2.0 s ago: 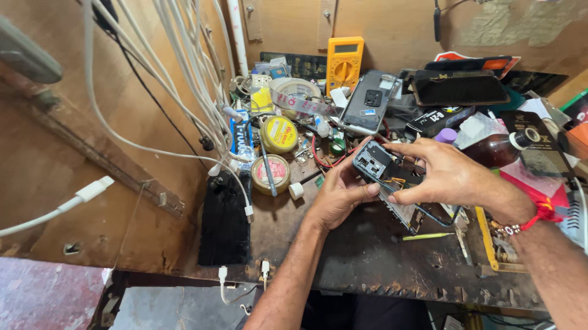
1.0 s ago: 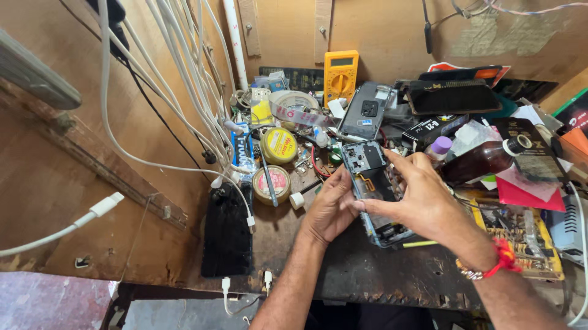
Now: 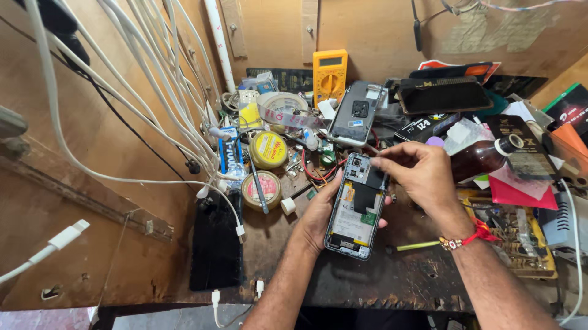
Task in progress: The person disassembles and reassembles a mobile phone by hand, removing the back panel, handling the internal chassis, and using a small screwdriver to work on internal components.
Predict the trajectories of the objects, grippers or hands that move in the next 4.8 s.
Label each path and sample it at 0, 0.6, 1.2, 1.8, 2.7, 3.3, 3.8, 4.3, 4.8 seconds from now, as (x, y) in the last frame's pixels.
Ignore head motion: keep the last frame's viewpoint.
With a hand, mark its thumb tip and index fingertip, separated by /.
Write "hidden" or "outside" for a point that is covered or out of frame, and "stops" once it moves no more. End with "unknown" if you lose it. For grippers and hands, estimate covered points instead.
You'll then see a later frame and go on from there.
right hand: (377, 161)/(379, 156) (392, 159)/(387, 152) (382, 167)/(385, 164) (402, 148)/(404, 141) (393, 160)/(384, 157) (380, 170)/(380, 162) (378, 171)/(379, 166) (383, 165)/(382, 162) (392, 158)/(390, 150)

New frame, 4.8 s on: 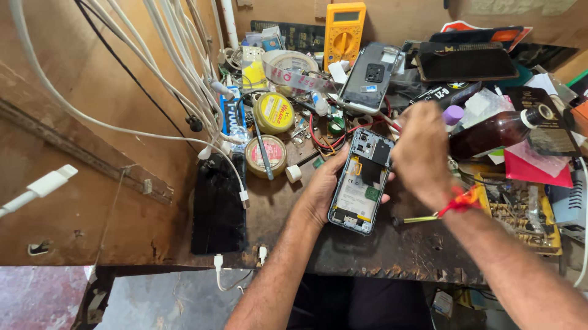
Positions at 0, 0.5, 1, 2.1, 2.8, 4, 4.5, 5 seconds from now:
opened smartphone with blue frame: (362, 182) (359, 183) (360, 183) (361, 183) (362, 184) (363, 186) (363, 185) (360, 169)
left hand: (345, 143)/(379, 149) (346, 140)/(388, 146) (347, 140)/(384, 145) (350, 144)/(379, 146) (350, 143)/(381, 145) (351, 143)/(387, 144) (347, 143)/(386, 146) (336, 139)/(363, 137)
right hand: (406, 128)/(406, 119) (417, 97)/(408, 97) (380, 138)/(384, 131) (387, 136)/(390, 135) (394, 134)/(394, 135) (394, 139)/(393, 132) (403, 126)/(402, 125) (337, 192)/(387, 145)

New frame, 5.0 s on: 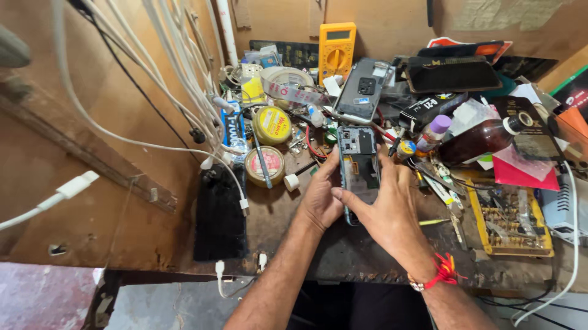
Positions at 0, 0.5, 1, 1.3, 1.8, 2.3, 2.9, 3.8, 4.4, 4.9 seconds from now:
opened smartphone with blue frame: (360, 174) (361, 175) (366, 178) (367, 180) (369, 182) (377, 182) (371, 187) (381, 164) (381, 166) (383, 169)
left hand: (337, 146)/(363, 144) (338, 149)/(356, 134) (341, 150)/(359, 136) (342, 151)/(360, 137) (345, 154)/(360, 139) (354, 156)/(365, 142) (349, 164)/(362, 142) (397, 176)/(365, 112) (398, 191)/(371, 119) (397, 193)/(374, 126)
right hand: (339, 197)/(385, 151) (349, 193)/(379, 146) (360, 196)/(382, 158) (365, 195)/(380, 162) (371, 192)/(381, 167) (377, 198)/(374, 165) (374, 207)/(391, 161) (432, 165)/(424, 145) (413, 173)/(412, 153) (411, 177)/(414, 155)

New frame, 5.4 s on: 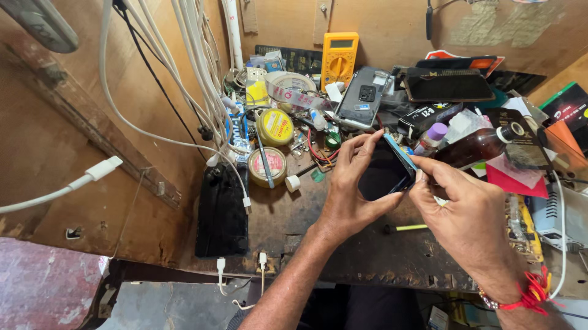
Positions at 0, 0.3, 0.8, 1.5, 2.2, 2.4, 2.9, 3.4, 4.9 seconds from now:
opened smartphone with blue frame: (386, 170) (385, 169) (385, 173) (383, 174) (389, 168) (386, 169) (377, 198) (374, 194) (365, 195)
small yellow-green screwdriver: (413, 227) (413, 227) (413, 227) (413, 227) (413, 227) (413, 227) (413, 227) (413, 227) (439, 171)
left hand: (398, 194)/(381, 129) (395, 196)/(380, 129) (399, 199)/(383, 131) (398, 196)/(380, 130) (396, 191)/(384, 125) (397, 185)/(370, 114) (348, 169)/(365, 154) (346, 168)/(367, 153) (346, 158)/(374, 155)
right hand: (415, 176)/(415, 155) (415, 177)/(413, 155) (411, 167)/(408, 150) (399, 157)/(392, 139) (395, 142)/(386, 139) (436, 101)/(424, 93) (412, 178)/(401, 169) (402, 184)/(394, 169) (438, 175)/(443, 167)

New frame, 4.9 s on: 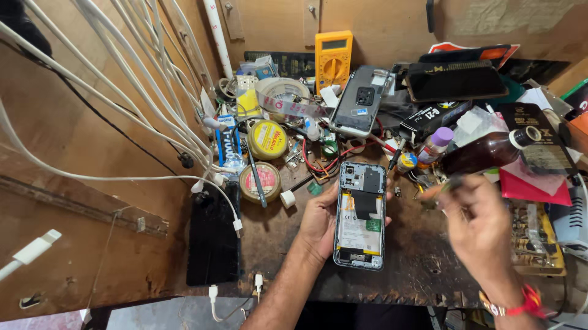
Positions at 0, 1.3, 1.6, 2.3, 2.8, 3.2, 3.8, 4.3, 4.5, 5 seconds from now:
small yellow-green screwdriver: (441, 190) (402, 155) (396, 156) (414, 155) (407, 156) (415, 155) (430, 152) (423, 150) (417, 151) (401, 155)
right hand: (440, 194)/(445, 184) (392, 162)/(416, 136) (394, 165)/(410, 135) (405, 160)/(442, 127) (394, 166)/(427, 133) (406, 160)/(437, 131) (414, 155)/(464, 130) (409, 156)/(456, 129) (405, 157)/(447, 130) (388, 164)/(419, 132)

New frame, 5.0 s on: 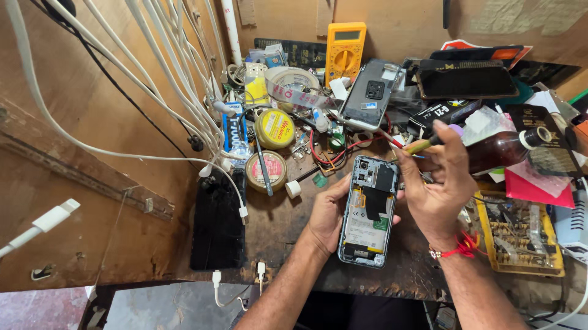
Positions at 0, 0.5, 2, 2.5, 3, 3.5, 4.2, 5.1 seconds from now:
small yellow-green screwdriver: (417, 147) (406, 150) (405, 149) (406, 150) (407, 147) (406, 142) (404, 144) (402, 150)
right hand: (403, 156)/(438, 124) (392, 157)/(421, 124) (394, 154)/(421, 124) (401, 156)/(421, 125) (406, 155)/(427, 122) (391, 147)/(419, 115) (388, 146)/(414, 115) (407, 147)/(419, 115)

